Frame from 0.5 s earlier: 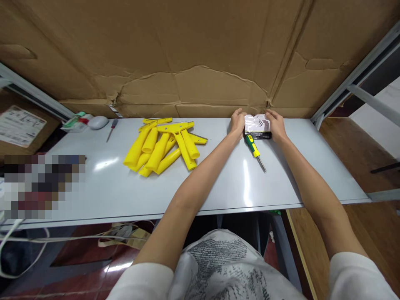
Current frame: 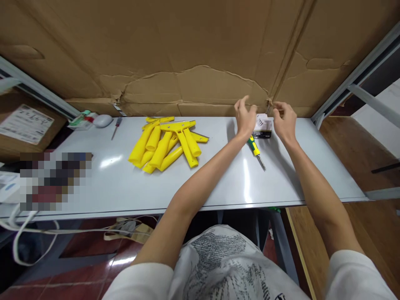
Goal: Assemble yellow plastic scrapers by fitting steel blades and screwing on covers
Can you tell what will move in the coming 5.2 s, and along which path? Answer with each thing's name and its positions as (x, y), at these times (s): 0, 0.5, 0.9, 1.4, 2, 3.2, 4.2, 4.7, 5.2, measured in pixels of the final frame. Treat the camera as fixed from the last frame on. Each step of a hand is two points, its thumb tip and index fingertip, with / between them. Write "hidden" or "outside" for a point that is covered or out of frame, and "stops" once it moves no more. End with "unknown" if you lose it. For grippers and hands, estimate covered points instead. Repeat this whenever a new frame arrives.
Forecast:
green and yellow screwdriver: (256, 151) (273, 154) (277, 155) stops
bunch of yellow plastic scrapers: (166, 143) (166, 143) (173, 142) (160, 134) (168, 136) (173, 133) (175, 130) stops
right hand: (271, 111)/(268, 108) (268, 161)/(264, 148) (219, 149)/(223, 136) (181, 149)/(177, 132) (204, 151)/(205, 134) (216, 138)/(216, 125) (203, 150)/(201, 134) stops

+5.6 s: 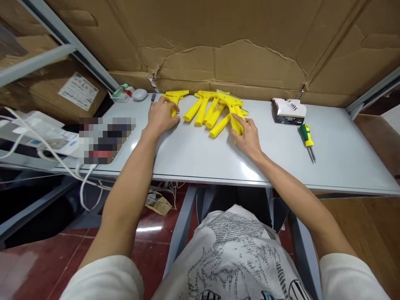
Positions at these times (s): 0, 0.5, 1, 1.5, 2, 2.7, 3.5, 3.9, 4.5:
bunch of yellow plastic scrapers: (209, 107) (219, 105) (217, 107) (208, 101) (207, 106) (205, 106) (205, 104) (205, 105) (207, 102)
left hand: (183, 116)/(179, 112) (205, 109)/(208, 105) (211, 111)/(208, 98) (194, 98)/(202, 93) (204, 111)/(202, 93) (200, 107)/(205, 96) (199, 100)/(199, 92) (206, 126)/(202, 94) (208, 121)/(207, 99)
right hand: (233, 130)/(231, 114) (237, 125)/(238, 110) (235, 127)/(236, 111) (202, 99)/(206, 97) (208, 95)/(209, 93) (220, 103)/(213, 100) (218, 107)/(204, 103) (216, 115)/(200, 98) (211, 112)/(210, 103)

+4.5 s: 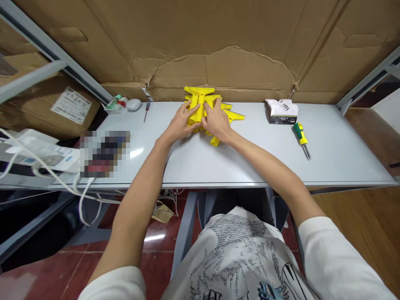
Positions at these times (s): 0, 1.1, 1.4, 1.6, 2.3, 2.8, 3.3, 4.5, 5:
green and yellow screwdriver: (302, 139) (302, 139) (300, 134) (298, 117) (263, 109) (261, 116) stops
yellow plastic scraper: (218, 137) (232, 138) (237, 136) (244, 143) (241, 141) stops
left hand: (203, 125)/(201, 104) (231, 140)/(228, 132) (225, 145)/(231, 137) (231, 142)/(237, 138) stops
right hand: (205, 117)/(204, 108) (249, 134)/(243, 128) (292, 135)/(297, 124) (288, 127)/(303, 97) (262, 120)/(277, 95) (256, 129)/(262, 118) (286, 59)/(277, 69) (261, 114)/(265, 112) (263, 117)/(261, 112)

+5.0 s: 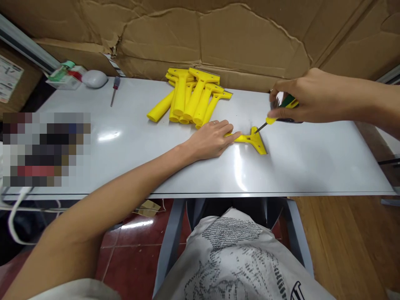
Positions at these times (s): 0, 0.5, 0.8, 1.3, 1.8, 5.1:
green and yellow screwdriver: (278, 112) (286, 111) (292, 110) (290, 130) (288, 134) (286, 133)

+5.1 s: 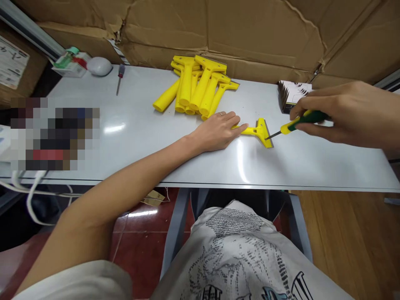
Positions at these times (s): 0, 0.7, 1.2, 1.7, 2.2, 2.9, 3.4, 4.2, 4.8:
green and yellow screwdriver: (296, 124) (300, 127) (306, 116) (300, 124) (310, 124) stops
yellow plastic scraper: (249, 132) (249, 132) (248, 124) (245, 126) (234, 123) (225, 121) (227, 128) stops
yellow plastic scraper cover: hidden hidden (265, 136) (264, 135) (262, 134) (261, 131) (272, 127) (273, 134) (271, 130)
left hand: (236, 131)/(245, 125) (238, 132)/(244, 126) (234, 129)/(240, 116) (230, 127)/(236, 121) (229, 126)/(227, 121) (227, 122)/(228, 111) (248, 133)/(250, 127) (261, 138)/(264, 140) (247, 160)/(249, 171)
right hand: (298, 123)/(292, 117) (297, 125)/(292, 123) (297, 119)/(299, 117) (283, 121)/(278, 121) (266, 134)/(249, 135) (262, 133)/(255, 120) (278, 128)/(268, 122) (274, 138)/(270, 136) (274, 138)/(269, 138)

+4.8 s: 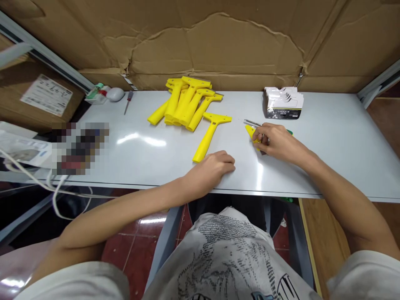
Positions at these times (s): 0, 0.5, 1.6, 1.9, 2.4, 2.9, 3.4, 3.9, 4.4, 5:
bunch of yellow plastic scrapers: (185, 103) (185, 103) (185, 103) (185, 103) (189, 103) (206, 104) (217, 103) (222, 102) stops
yellow plastic scraper: (209, 135) (209, 135) (209, 135) (209, 135) (209, 135) (219, 129) (238, 115) (241, 110) (245, 117) (290, 80)
left hand: (226, 166)/(230, 177) (171, 173)/(186, 175) (156, 101)/(151, 109) (156, 99)/(151, 104) (177, 97)/(177, 88) (203, 101)/(198, 91) (215, 103)/(212, 90) (215, 104)/(219, 91) (207, 101)/(213, 92) (211, 105)/(216, 92)
right hand: (258, 143)/(253, 143) (257, 143)/(252, 143) (253, 142)/(250, 142) (253, 142)/(250, 142) (226, 154)/(219, 144) (219, 167)/(208, 145) (237, 139)/(233, 132) (245, 131)/(240, 123) (247, 127)/(242, 120) (319, 84)/(322, 77)

